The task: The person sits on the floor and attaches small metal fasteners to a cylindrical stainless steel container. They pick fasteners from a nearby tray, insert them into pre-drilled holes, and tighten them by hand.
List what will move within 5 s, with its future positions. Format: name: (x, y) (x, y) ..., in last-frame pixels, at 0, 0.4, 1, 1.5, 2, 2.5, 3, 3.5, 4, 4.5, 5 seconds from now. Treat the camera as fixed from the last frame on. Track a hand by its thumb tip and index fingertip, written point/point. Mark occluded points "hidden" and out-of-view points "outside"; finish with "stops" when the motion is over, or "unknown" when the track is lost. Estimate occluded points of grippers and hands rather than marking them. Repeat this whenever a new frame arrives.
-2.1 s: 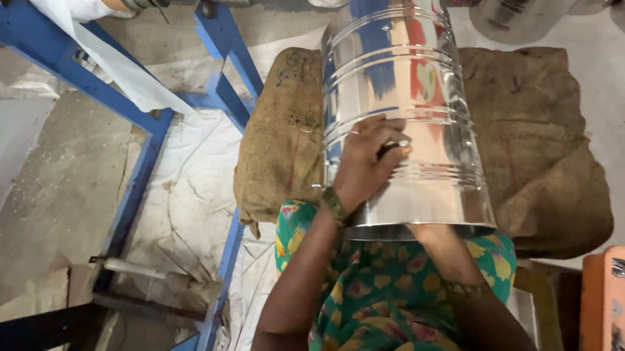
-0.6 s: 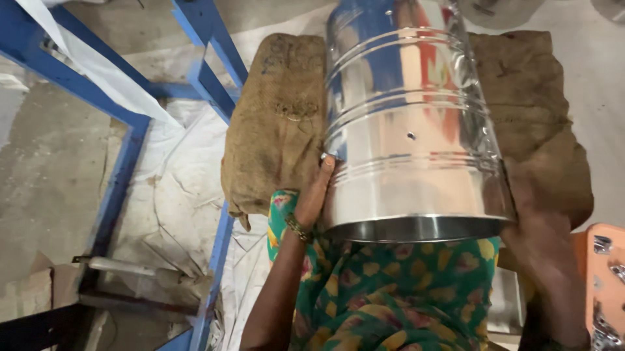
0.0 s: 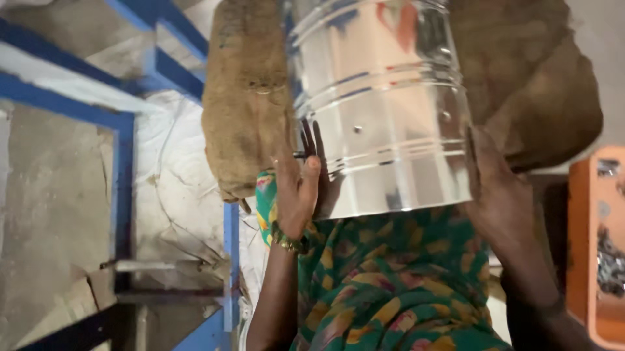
ribbed stainless steel container: (376, 88) (391, 62) (399, 56) (351, 57) (379, 49) (377, 53) (363, 57) (361, 57) stops
left hand: (321, 161)/(287, 132) (416, 184)/(370, 115) (412, 155)/(377, 100) (304, 145)/(280, 104) (372, 128)/(358, 86) (338, 132)/(329, 112) (325, 131)/(315, 119) (323, 130)/(314, 119) (321, 128)/(314, 119) stops
right hand: (458, 165)/(476, 125) (462, 179)/(482, 128) (458, 171)/(480, 133) (385, 142)/(376, 108) (457, 136)/(467, 94) (547, 188)/(560, 165) outside outside (612, 207)/(617, 208) (583, 214)/(586, 209) (589, 214)/(595, 212)

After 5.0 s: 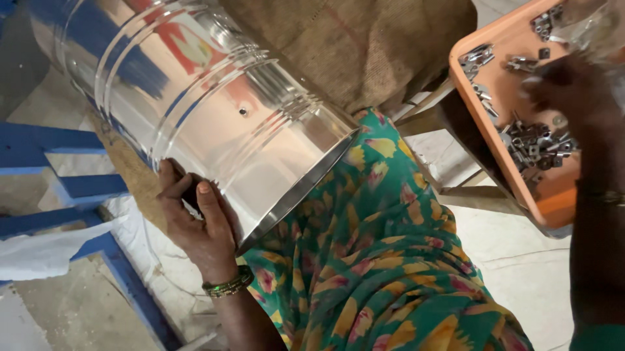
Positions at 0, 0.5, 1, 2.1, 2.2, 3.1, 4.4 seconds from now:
ribbed stainless steel container: (192, 99) (197, 95) (197, 118) (162, 134) (162, 135) (165, 137) (150, 156)
small steel bolt fastener: hidden (537, 63) (511, 38) (188, 143) (191, 141) (188, 144) (169, 202)
round metal washer: (530, 85) hidden hidden (59, 242) (72, 230) (65, 257) (38, 342)
left hand: (200, 186)/(190, 179) (202, 184)/(192, 178) (215, 177)/(187, 167) (179, 155)/(181, 139) (181, 154)/(180, 137) (194, 156)/(187, 148) (169, 201)/(149, 199)
right hand: (526, 88)/(533, 82) (530, 59)/(537, 55) (499, 63)/(499, 57) (204, 116)/(187, 105) (202, 109)/(193, 104) (204, 141)/(176, 124) (205, 133)/(152, 106)

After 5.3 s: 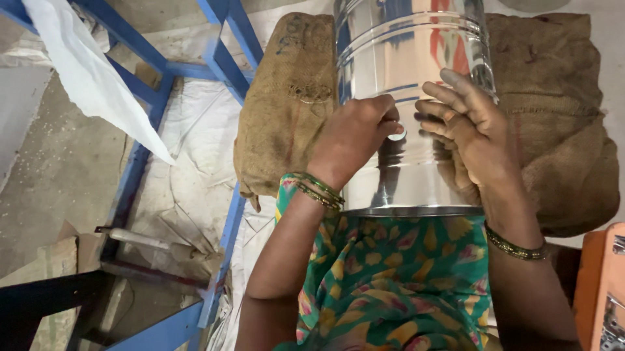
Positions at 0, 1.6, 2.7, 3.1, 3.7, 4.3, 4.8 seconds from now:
ribbed stainless steel container: (414, 93) (421, 96) (443, 149) (442, 143) (443, 133) stops
small steel bolt fastener: (394, 130) (397, 127) (408, 129) (409, 130) (407, 134) stops
left hand: (401, 129)/(390, 122) (408, 133)/(398, 122) (420, 134)/(406, 127) (421, 136)/(409, 127) (420, 139)/(408, 130) stops

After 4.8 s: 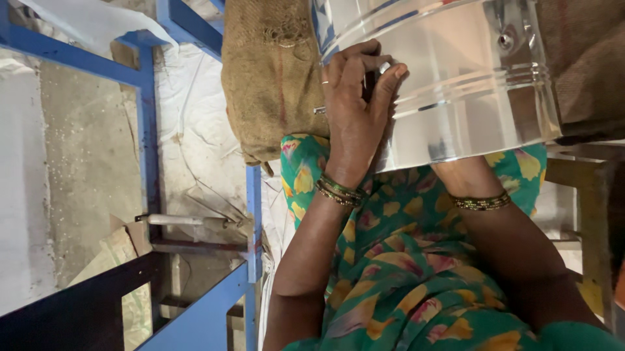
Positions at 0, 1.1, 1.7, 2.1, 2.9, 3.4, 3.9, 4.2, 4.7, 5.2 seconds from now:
ribbed stainless steel container: (432, 47) (419, 7) (414, 5) (409, 5) (406, 6) (404, 6) (406, 9) (403, 10) (403, 10) (409, 7)
small steel bolt fastener: (385, 67) (377, 65) (376, 68) (376, 68) (378, 70) (379, 72) (385, 73) (386, 74) (380, 75) (370, 80)
left hand: (402, 71)/(385, 64) (392, 68)/(377, 63) (392, 71)/(377, 64) (393, 72)/(376, 66) (396, 74)/(378, 68) (396, 74)/(378, 68) (401, 77)/(384, 68) (403, 80)/(385, 69) (396, 79)/(379, 71) (386, 85)/(372, 77)

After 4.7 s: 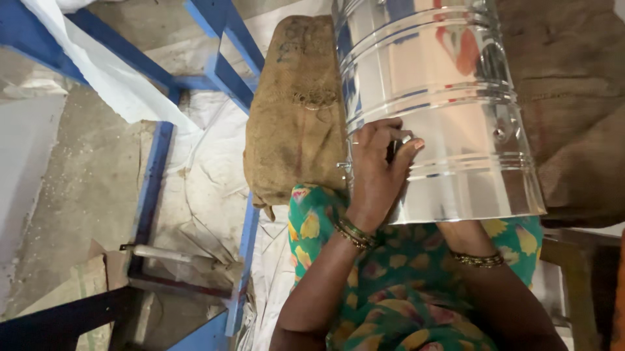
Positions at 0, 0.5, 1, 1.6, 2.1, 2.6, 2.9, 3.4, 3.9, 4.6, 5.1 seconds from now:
left hand: (419, 145)/(406, 136) (410, 148)/(400, 140) (406, 144)/(396, 136) (414, 143)/(401, 137) stops

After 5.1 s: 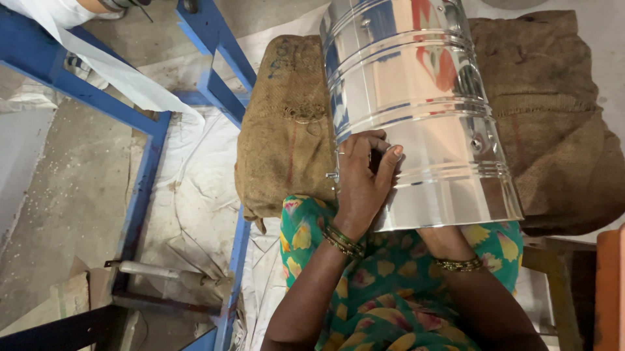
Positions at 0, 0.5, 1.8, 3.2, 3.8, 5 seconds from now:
ribbed stainless steel container: (412, 106) (410, 107) (408, 101) (394, 106) (410, 120) (432, 113)
small steel bolt fastener: (392, 147) (390, 147) (391, 146) (340, 139) (328, 171) hidden
round metal washer: hidden hidden (393, 148) (342, 141) (333, 171) hidden
left hand: (399, 150)/(386, 150) (398, 150)/(386, 149) (391, 143)/(387, 137) (325, 200)/(320, 166) (340, 221)/(324, 189) (379, 177)/(377, 155)
right hand: (427, 165)/(404, 155) (425, 166)/(405, 159) (407, 145)/(395, 144) (479, 216)/(485, 179) (491, 210)/(498, 184) (603, 276)/outside

